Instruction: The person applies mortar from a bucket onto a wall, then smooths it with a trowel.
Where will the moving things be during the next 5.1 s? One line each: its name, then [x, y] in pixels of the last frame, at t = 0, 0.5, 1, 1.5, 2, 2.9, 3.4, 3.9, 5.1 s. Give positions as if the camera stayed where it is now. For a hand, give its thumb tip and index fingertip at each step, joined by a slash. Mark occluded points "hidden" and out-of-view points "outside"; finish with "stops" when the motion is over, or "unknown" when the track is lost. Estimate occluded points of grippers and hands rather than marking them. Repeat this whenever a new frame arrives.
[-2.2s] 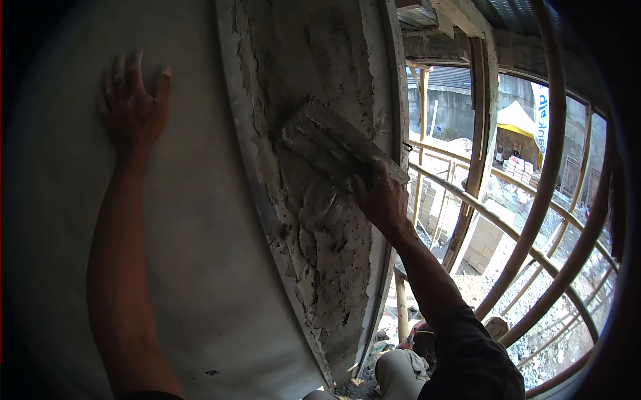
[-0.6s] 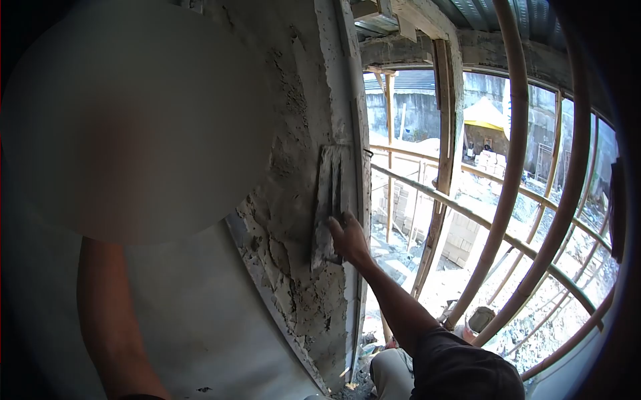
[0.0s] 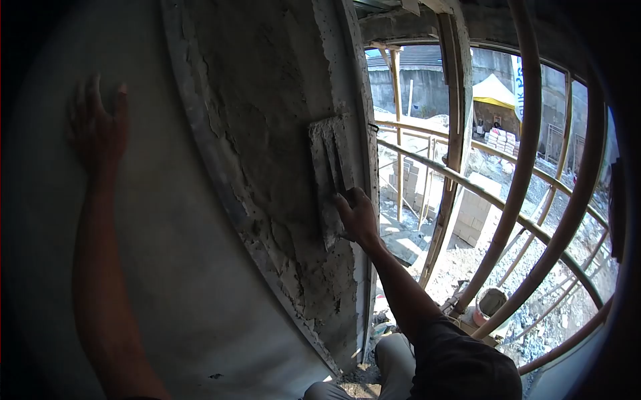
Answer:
rectangular finishing trowel: [334, 180] [340, 92] [294, 88] [291, 113] [289, 134] [308, 20] [311, 86] hidden [281, 64]
right hand: [335, 196]/[346, 196] [345, 106]/[351, 94] [302, 90]/[308, 86] [302, 123]/[303, 117] [305, 154]/[312, 136] [305, 17]/[310, 19] [314, 98]/[327, 86] unknown

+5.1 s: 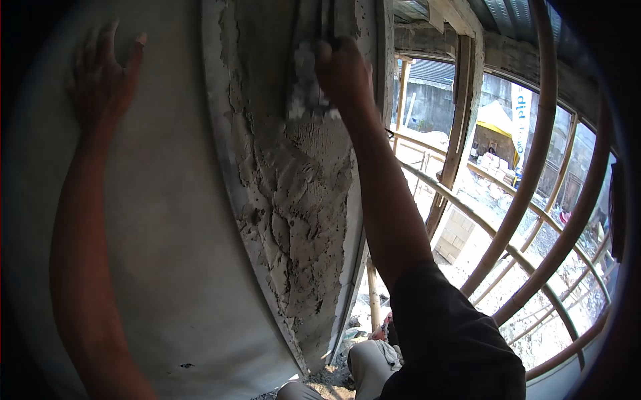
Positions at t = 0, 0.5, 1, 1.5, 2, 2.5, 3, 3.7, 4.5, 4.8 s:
rectangular finishing trowel: [316, 50] [314, 83] [307, 33] [334, 200] [342, 136] [333, 72] [343, 98] [335, 97] [321, 164] [313, 110]
right hand: [321, 46]/[332, 46] [315, 93]/[336, 90] [314, 23]/[328, 28] [331, 222]/[344, 210] [339, 153]/[350, 149] [341, 65]/[355, 68] [342, 112]/[357, 107] [349, 110]/[357, 95] [335, 194]/[343, 168] [333, 145]/[345, 119]

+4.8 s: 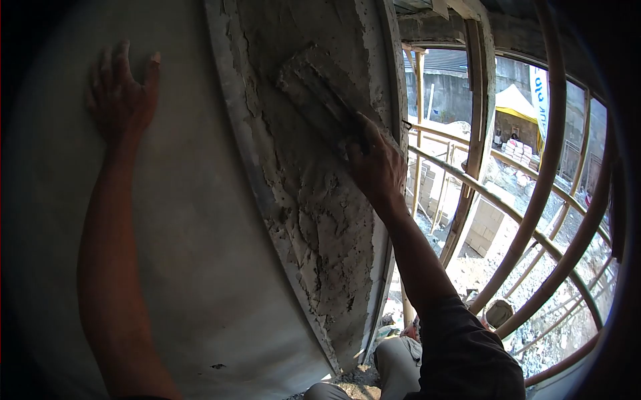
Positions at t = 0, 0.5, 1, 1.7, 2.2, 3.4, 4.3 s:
rectangular finishing trowel: [329, 108] [332, 26] [360, 104] [317, 58] outside [325, 71] [314, 17]
right hand: [352, 140]/[361, 114] [339, 36]/[352, 21] [363, 118]/[374, 105] [331, 79]/[344, 60] outside [341, 87]/[350, 74] [328, 24]/[340, 12]

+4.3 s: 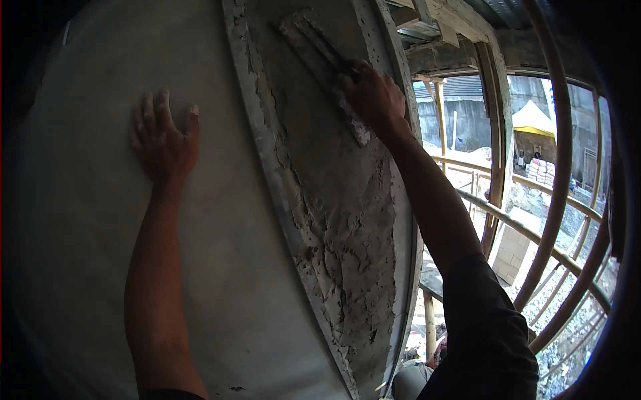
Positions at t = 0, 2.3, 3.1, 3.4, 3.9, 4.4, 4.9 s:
rectangular finishing trowel: [330, 72] hidden [470, 384] [477, 382] outside outside outside

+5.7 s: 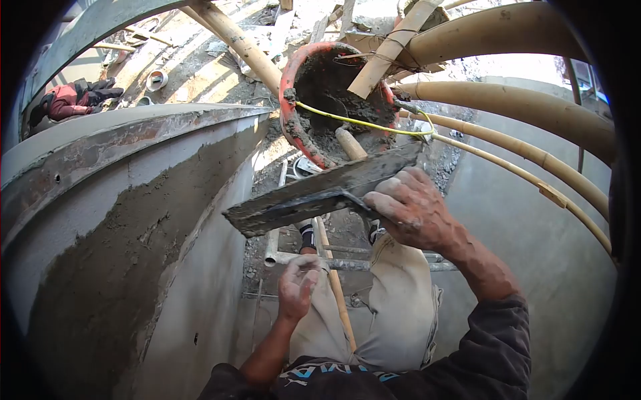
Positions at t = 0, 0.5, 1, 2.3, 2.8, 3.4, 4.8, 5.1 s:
rectangular finishing trowel: [320, 192] [278, 239] [249, 233] [223, 325] [234, 332] [242, 336] [246, 265] [248, 265]
pointed trowel with wooden handle: [342, 130] [343, 128] [350, 127] [379, 248] [247, 261] [182, 255] [345, 116] [362, 131]
left hand: [305, 266]/[307, 254] [289, 250]/[290, 252] [264, 254]/[245, 250] [240, 339]/[218, 332] [249, 347]/[227, 340] [254, 348]/[236, 342] [264, 272]/[247, 272] [264, 270]/[248, 269]
right hand: [385, 218]/[371, 202] [350, 149]/[360, 146] [359, 142]/[362, 139] [398, 319]/[388, 295] [224, 322]/[240, 295] [186, 274]/[172, 291] [340, 131]/[351, 134] [367, 153]/[373, 152]

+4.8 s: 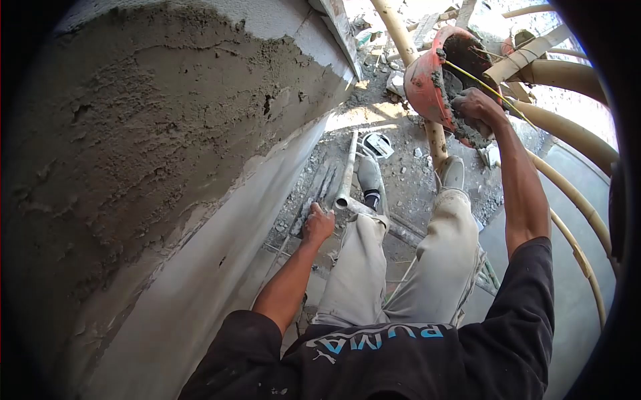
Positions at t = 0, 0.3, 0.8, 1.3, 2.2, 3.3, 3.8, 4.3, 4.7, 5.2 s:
rectangular finishing trowel: [316, 200] [318, 200] [299, 212] [283, 239] [283, 259] [293, 256] [303, 242] [328, 216] [440, 193] [502, 214]
pointed trowel with wooden handle: [459, 98] [477, 115] [524, 202] [372, 224] [290, 162] [285, 139] [236, 176] [490, 196] [498, 113] [498, 113]
left hand: [332, 212]/[312, 208] [333, 210]/[315, 204] [311, 226]/[292, 221] [294, 252]/[274, 247] [297, 262]/[280, 256] [301, 266]/[283, 260] [309, 263]/[295, 252] [324, 239]/[310, 227] [426, 232]/[421, 220] [485, 254]/[497, 224]
right hand: [457, 106]/[464, 113] [480, 130]/[483, 133] [524, 240]/[521, 236] [359, 281]/[357, 253] [298, 177]/[283, 187] [290, 147]/[287, 158] [240, 211]/[238, 218] [472, 210]/[472, 213] [517, 186]/[504, 190] [494, 229]/[479, 230]

